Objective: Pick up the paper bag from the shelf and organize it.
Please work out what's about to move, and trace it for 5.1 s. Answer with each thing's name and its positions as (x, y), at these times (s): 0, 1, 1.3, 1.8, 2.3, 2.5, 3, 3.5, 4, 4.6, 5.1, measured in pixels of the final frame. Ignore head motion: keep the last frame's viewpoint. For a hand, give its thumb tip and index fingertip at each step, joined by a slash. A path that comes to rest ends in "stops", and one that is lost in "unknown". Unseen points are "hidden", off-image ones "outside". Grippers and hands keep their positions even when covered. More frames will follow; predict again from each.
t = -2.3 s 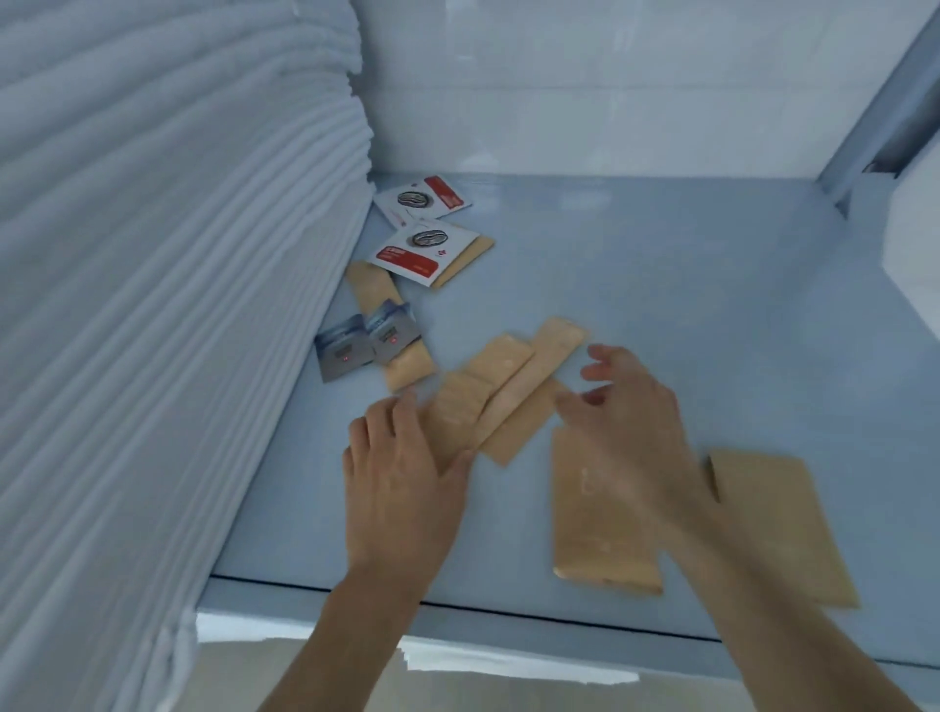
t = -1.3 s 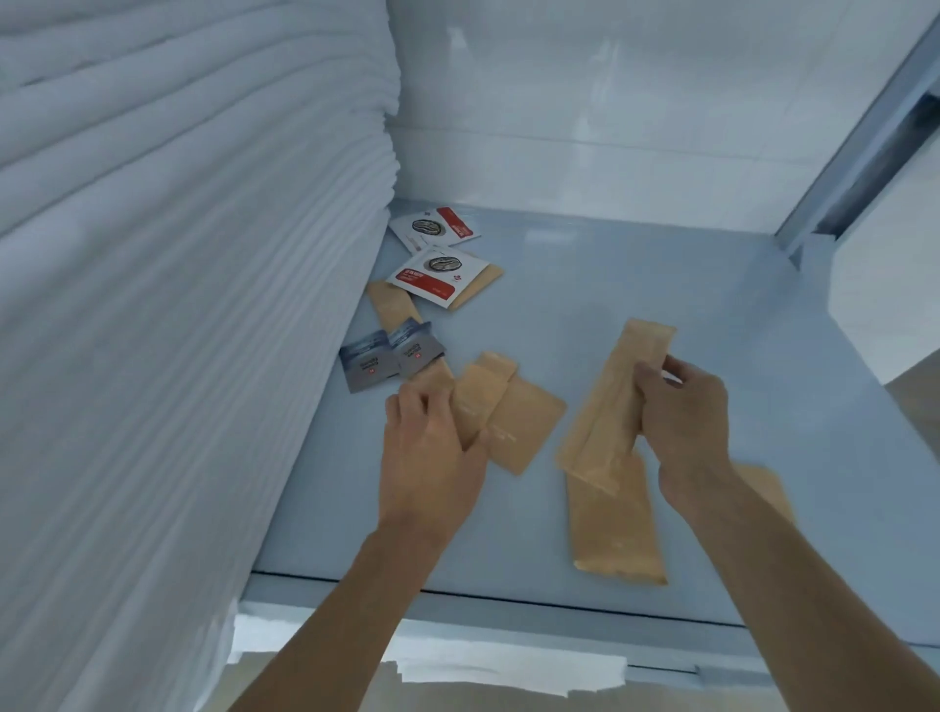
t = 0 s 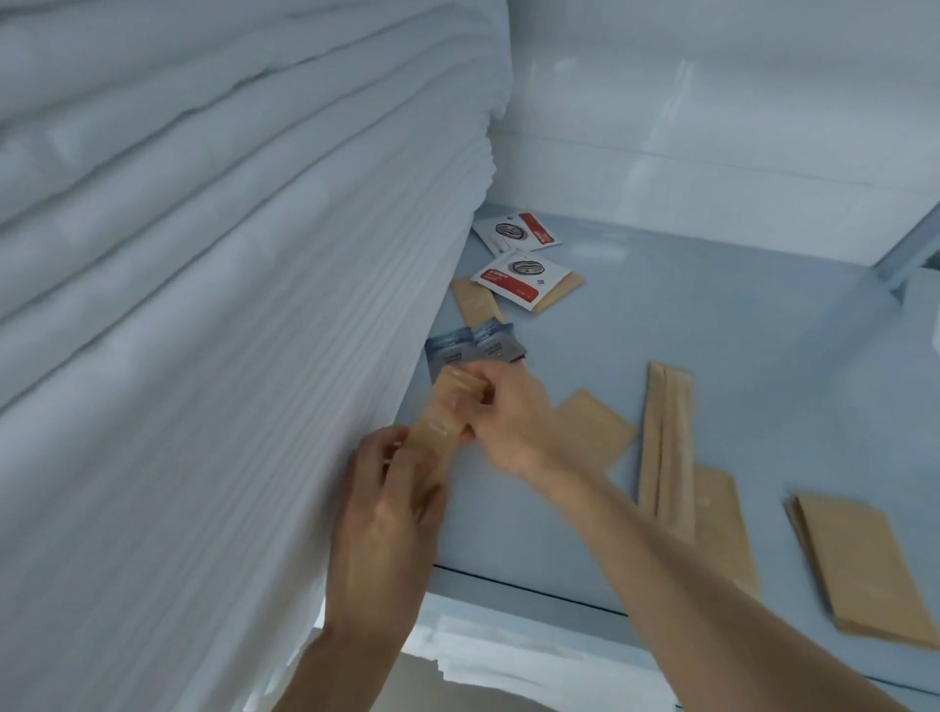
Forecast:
long kraft toothbrush packets: (668, 448) (668, 448) (668, 448) (668, 448) (668, 448) (668, 448) (636, 434) (563, 493) (580, 510) stops
stack of narrow kraft packets: (438, 433) (406, 471) stops
flat kraft sanitary bag: (592, 430) (626, 449) (797, 491) (837, 568) (881, 577) stops
long kraft Brush Up packet: (480, 311) (480, 311) (480, 311) (480, 311) (480, 311) (480, 311) (480, 311) (480, 311) (480, 311) (505, 342) (526, 434)
blue-grey foil sachets: (473, 346) (473, 346) (473, 346) (473, 346) (473, 346) (473, 346) (473, 346) (473, 346) (460, 347) (541, 383) (692, 436)
left hand: (429, 500)/(427, 464) (621, 450)/(632, 427) (793, 499)/(794, 471) (877, 603)/(835, 530) (853, 613)/(879, 580) (772, 551)/(817, 551) (534, 478)/(573, 468) (545, 488)/(551, 488) (457, 426)/(481, 419) (490, 374)/(499, 373) (539, 423)/(554, 414)
right hand: (447, 391)/(447, 386) (688, 407)/(678, 375) (868, 457)/(850, 429) (878, 524)/(837, 494) (887, 499)/(854, 469) (759, 429)/(763, 407) (632, 413)/(642, 434) (578, 387)/(580, 390) (444, 348)/(507, 327) (522, 383)/(521, 370) (672, 430)/(668, 422)

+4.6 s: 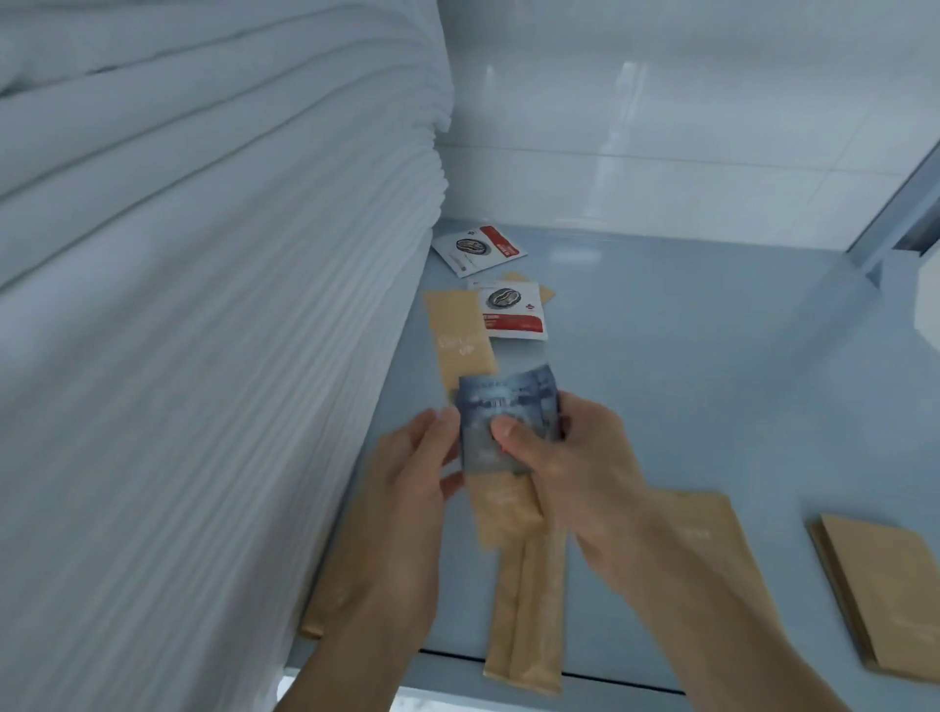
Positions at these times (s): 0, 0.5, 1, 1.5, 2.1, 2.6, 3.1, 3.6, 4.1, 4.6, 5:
long kraft Brush Up packet: (470, 370) (500, 472) (525, 510) (517, 542) (492, 504) stops
blue-grey foil sachets: (508, 418) (680, 465) (714, 473) (704, 507) (596, 518) (872, 568) outside outside outside hidden hidden
left hand: (449, 415)/(461, 410) (509, 466)/(526, 454) (525, 474)/(549, 474) (518, 505)/(508, 484) (575, 523)/(581, 503) (840, 581)/(856, 491) outside outside (688, 399)/(705, 386) (519, 341)/(489, 301) (505, 309)/(458, 282)
right hand: (488, 421)/(485, 406) (658, 460)/(653, 451) (698, 463)/(693, 452) (683, 496)/(678, 481) (586, 512)/(568, 489) (890, 565)/(901, 481) outside outside (723, 371)/(706, 332) (546, 342)/(544, 307) (542, 291)/(544, 265)

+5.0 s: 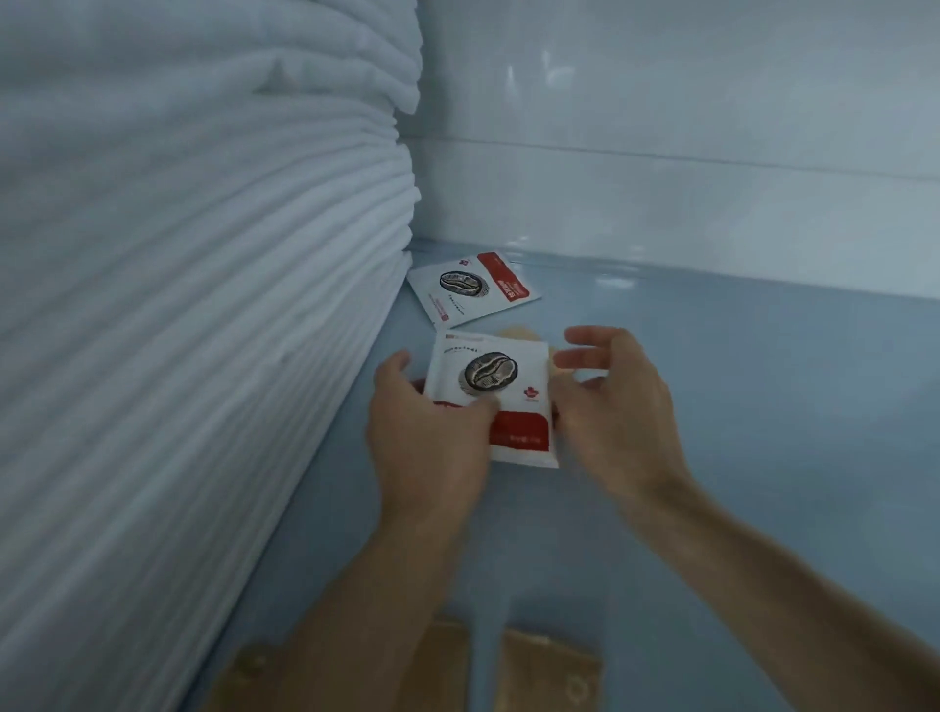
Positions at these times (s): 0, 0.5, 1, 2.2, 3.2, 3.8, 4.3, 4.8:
white and red coffee packet: (492, 396) (450, 396) (439, 408) (806, 603) (811, 630) stops
white and red coffee packet: (473, 286) (463, 285) (520, 310) outside outside stops
kraft Glow Up packet: (529, 336) (529, 336) (529, 336) (529, 336) (523, 348) outside outside hidden
left hand: (494, 399)/(425, 348) (456, 392)/(441, 374) (439, 413)/(428, 392) (746, 561)/(719, 535) (509, 347)/(489, 394) outside outside unknown
right hand: (557, 371)/(562, 329) (482, 297)/(482, 234) (519, 309)/(564, 267) (816, 551)/(861, 591) (778, 377)/(761, 363) outside outside unknown

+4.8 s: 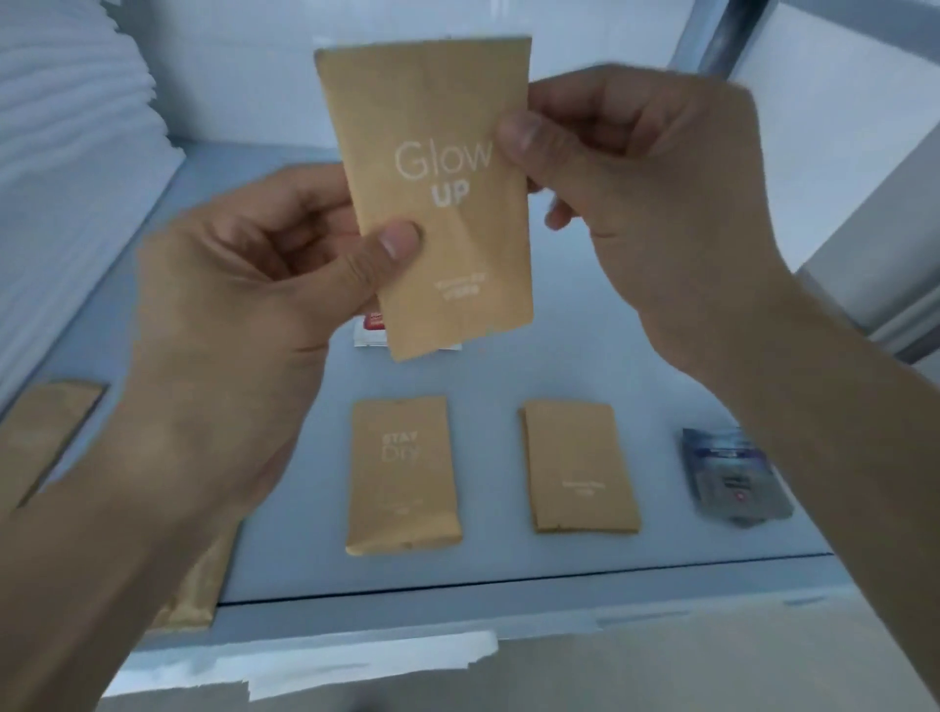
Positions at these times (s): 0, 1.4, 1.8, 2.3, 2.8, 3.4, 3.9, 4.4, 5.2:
long kraft toothbrush packets: (200, 584) (200, 584) (200, 584) (200, 584) (200, 584) (200, 584) (200, 584) (200, 584) (218, 429)
stack of narrow kraft packets: (37, 433) (37, 433) (37, 433) (37, 433) (37, 433) (37, 433) (37, 433) (37, 433) (35, 456)
long kraft Brush Up packet: (67, 501) (67, 501) (67, 501) (67, 501) (67, 501) (67, 501) (67, 501) (67, 501) (78, 472)
kraft Glow Up packet: (438, 198) (405, 469) (399, 463) stops
left hand: (416, 229)/(400, 203) (387, 566)/(375, 514) (369, 557)/(369, 509) unknown
right hand: (505, 126)/(495, 126) (448, 417)/(433, 388) (454, 405)/(448, 360) unknown

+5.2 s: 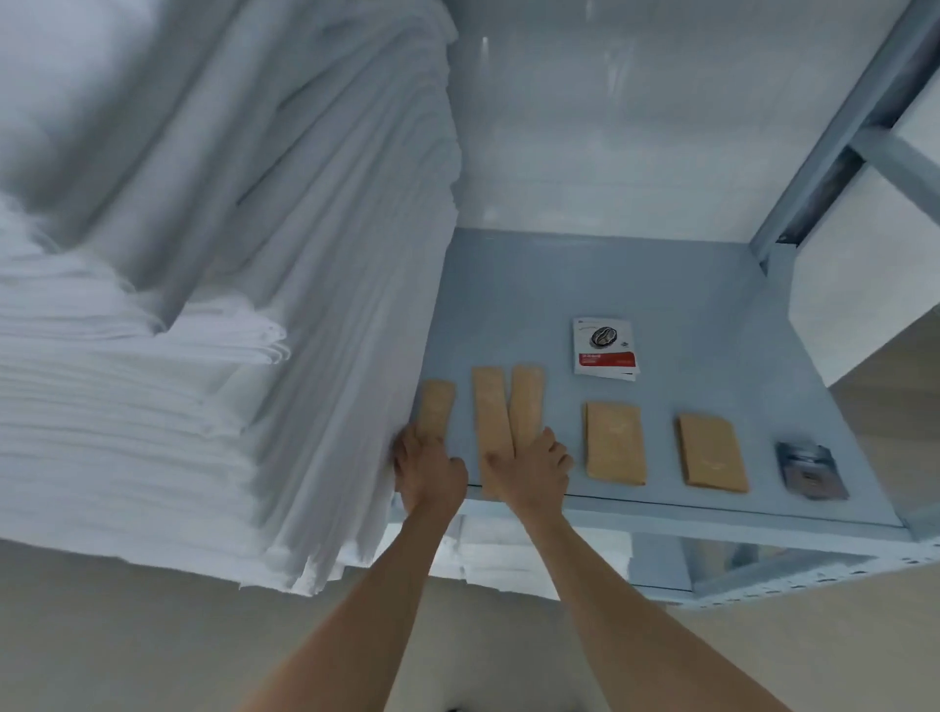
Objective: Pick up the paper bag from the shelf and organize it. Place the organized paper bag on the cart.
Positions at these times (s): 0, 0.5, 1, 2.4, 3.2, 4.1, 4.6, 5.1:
long kraft toothbrush packets: (526, 414) (510, 413) (595, 346) hidden outside outside outside outside
stack of narrow kraft packets: (433, 417) (449, 422) (519, 334) hidden outside outside outside outside
long kraft Brush Up packet: (492, 426) (490, 423) (569, 372) hidden outside outside outside outside
left hand: (444, 460)/(431, 444) (446, 466)/(451, 452) (519, 388)/(546, 354) unknown
right hand: (490, 455)/(546, 434) (514, 477)/(512, 470) (576, 438)/(568, 421) unknown

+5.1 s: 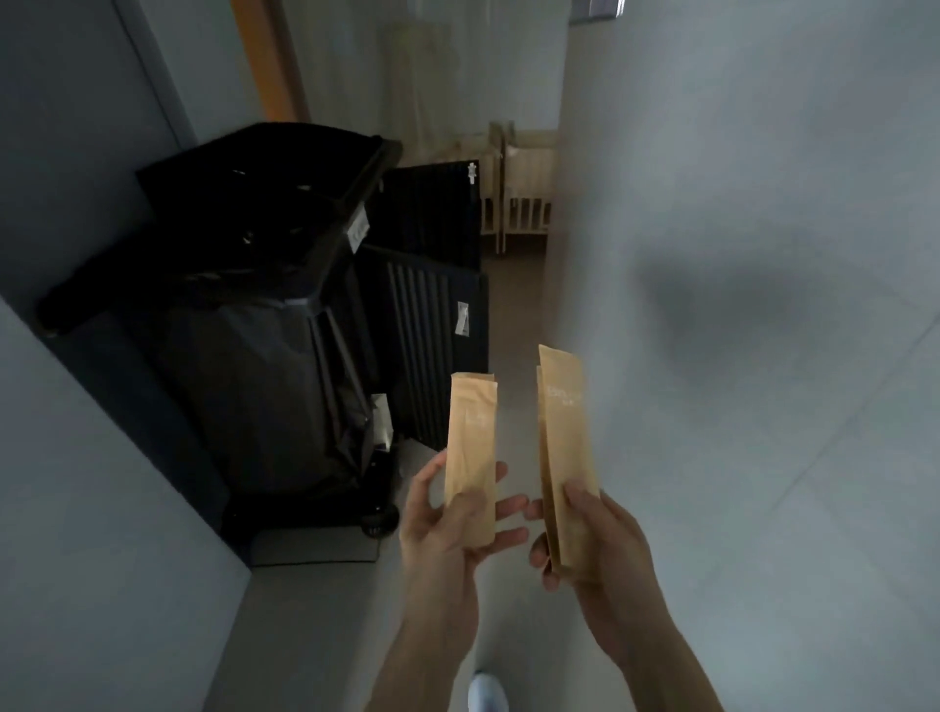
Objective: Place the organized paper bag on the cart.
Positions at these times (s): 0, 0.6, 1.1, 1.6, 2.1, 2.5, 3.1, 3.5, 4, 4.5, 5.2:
long kraft toothbrush packets: (543, 462) (570, 261) (486, 216) (426, 185) (383, 162) (311, 140) (267, 195) (229, 211) (194, 218) (190, 225) (194, 234)
stack of narrow kraft packets: (472, 458) (538, 246) (499, 182) (443, 162) (375, 152) (332, 137) (235, 153) (211, 161) (202, 165) (203, 161) (231, 153)
long kraft Brush Up packet: (568, 460) (583, 247) (524, 168) (461, 151) (395, 146) (339, 135) (248, 155) (214, 181) (192, 197) (188, 202) (202, 213)
left hand: (477, 496)/(461, 451) (543, 257)/(534, 239) (509, 191)/(505, 181) (446, 163)/(455, 163) (382, 154)/(383, 156) (345, 137)/(343, 148) (255, 158)/(255, 166) (227, 176)/(236, 177) (217, 174)/(224, 177) (216, 171)/(218, 167) (244, 151)/(239, 154)
right hand: (562, 489)/(536, 491) (576, 255)/(565, 266) (523, 180)/(523, 193) (463, 157)/(457, 170) (393, 150)/(388, 166) (337, 144)/(330, 153) (245, 162)/(246, 175) (210, 185)/(206, 195) (205, 212)/(204, 222) (191, 208)/(178, 212) (210, 138)/(214, 149)

